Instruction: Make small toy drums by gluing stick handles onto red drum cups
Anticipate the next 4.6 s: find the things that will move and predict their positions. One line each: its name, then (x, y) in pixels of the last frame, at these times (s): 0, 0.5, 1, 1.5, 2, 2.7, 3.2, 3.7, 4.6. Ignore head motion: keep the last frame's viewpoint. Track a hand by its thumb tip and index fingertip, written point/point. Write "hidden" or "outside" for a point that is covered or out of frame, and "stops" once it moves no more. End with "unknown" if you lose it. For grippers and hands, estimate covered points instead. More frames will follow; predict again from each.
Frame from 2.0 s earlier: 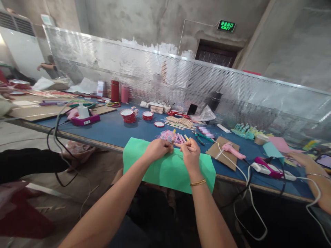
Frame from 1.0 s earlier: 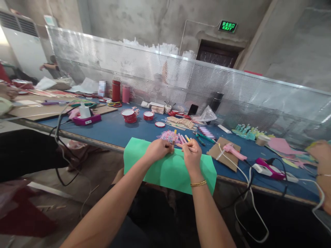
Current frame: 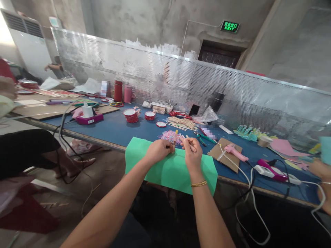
right hand: (186, 139)/(184, 142) (178, 143)/(182, 140) (184, 139)/(182, 138) (185, 142)/(186, 147) stops

